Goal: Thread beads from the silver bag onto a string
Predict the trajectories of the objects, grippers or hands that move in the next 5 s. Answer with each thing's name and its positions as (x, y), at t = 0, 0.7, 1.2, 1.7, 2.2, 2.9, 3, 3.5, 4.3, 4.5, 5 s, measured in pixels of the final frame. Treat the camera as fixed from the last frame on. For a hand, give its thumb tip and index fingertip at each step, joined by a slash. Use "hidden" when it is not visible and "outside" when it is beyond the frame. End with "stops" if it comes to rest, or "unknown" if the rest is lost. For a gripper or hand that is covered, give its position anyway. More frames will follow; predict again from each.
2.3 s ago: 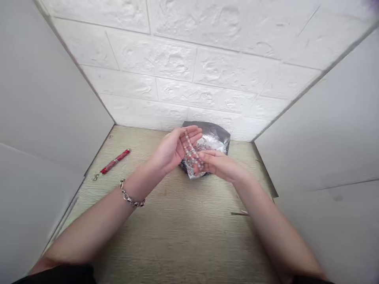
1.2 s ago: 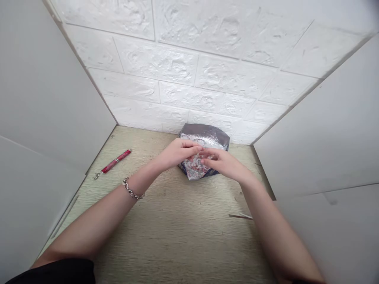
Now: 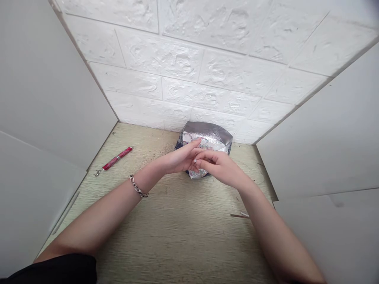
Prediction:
string of pale beads: (196, 164) (199, 153) (199, 160) (201, 156) (204, 155) (206, 160) (209, 160) (207, 160) (205, 160) (205, 159) (206, 162)
left hand: (204, 140)/(211, 161) (205, 142)/(211, 143) (206, 150)/(211, 154) (206, 149)/(206, 156) (206, 147)/(209, 152) (194, 134)/(216, 154) (195, 137)/(217, 158) (202, 144)/(216, 154) (210, 152)/(209, 156) (208, 152)/(207, 156) (215, 156)/(210, 164)
right hand: (198, 162)/(195, 167) (203, 151)/(203, 153) (197, 159)/(194, 162) (194, 162)/(192, 164) (192, 162)/(191, 166) (211, 146)/(212, 149) (217, 142)/(217, 146) (217, 143)/(217, 146) (210, 149)/(208, 154) stops

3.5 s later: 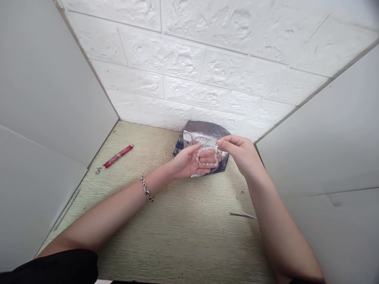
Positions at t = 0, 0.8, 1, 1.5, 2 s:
left hand: (202, 143)/(216, 153) (210, 151)/(209, 155) (208, 151)/(207, 154) (215, 155)/(211, 162) (210, 152)/(203, 160)
right hand: (218, 142)/(217, 145) (211, 148)/(209, 153) (212, 149)/(209, 152) (211, 149)/(208, 153) (206, 145)/(204, 145)

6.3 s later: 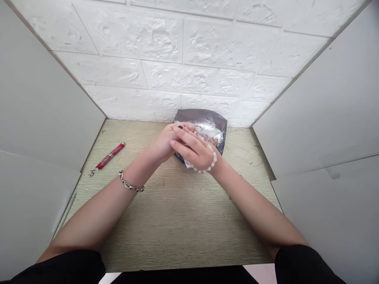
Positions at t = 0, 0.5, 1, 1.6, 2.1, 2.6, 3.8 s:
string of pale beads: (208, 163) (191, 136) (178, 157) (179, 156) (174, 152) (163, 143) (146, 153)
left hand: (192, 131)/(194, 133) (192, 127)/(193, 132) (197, 138)/(189, 147) (195, 134)/(194, 141) (183, 135)/(178, 142) (152, 117)/(144, 124) (143, 138)/(140, 139)
right hand: (180, 149)/(167, 145) (202, 133)/(196, 139) (189, 144)/(184, 143) (191, 139)/(191, 144) (198, 128)/(198, 133) (218, 113)/(214, 119) (233, 106)/(216, 124)

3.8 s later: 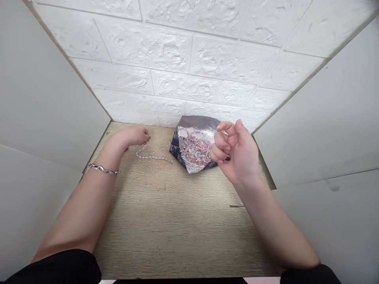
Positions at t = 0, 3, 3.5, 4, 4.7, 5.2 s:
left hand: (147, 142)/(145, 142) (206, 160)/(211, 168) (204, 172)/(208, 179) (198, 169)/(202, 174) (193, 162)/(196, 170) (195, 176)/(196, 177)

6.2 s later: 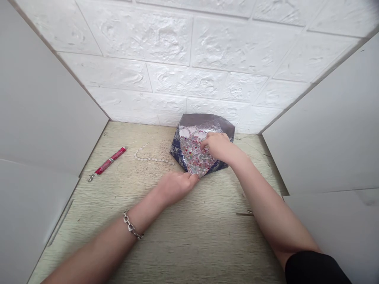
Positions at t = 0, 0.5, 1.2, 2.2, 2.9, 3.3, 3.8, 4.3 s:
left hand: (194, 180)/(191, 180) (206, 191)/(204, 189) (200, 181)/(195, 188) (201, 183)/(198, 186) (202, 183)/(199, 186) (201, 180)/(199, 184) (195, 167)/(195, 171) (197, 173)/(198, 176)
right hand: (211, 147)/(201, 151) (208, 148)/(195, 147) (219, 150)/(209, 154) (215, 148)/(201, 147) (205, 148)/(203, 150) (204, 148)/(204, 150) (202, 144)/(202, 149) (208, 170)/(205, 169)

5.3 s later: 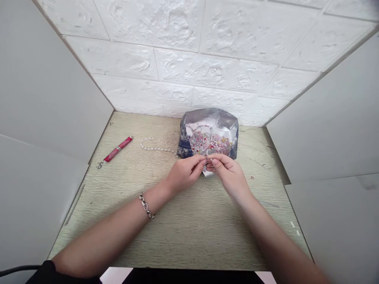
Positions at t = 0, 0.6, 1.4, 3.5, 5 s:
left hand: (205, 163)/(207, 164) (205, 164)/(208, 164) (205, 163)/(207, 164) (204, 171)/(209, 167) (201, 156)/(202, 162)
right hand: (211, 160)/(207, 158) (210, 160)/(206, 159) (210, 161)/(205, 160) (242, 176)/(229, 176) (222, 135)/(212, 139)

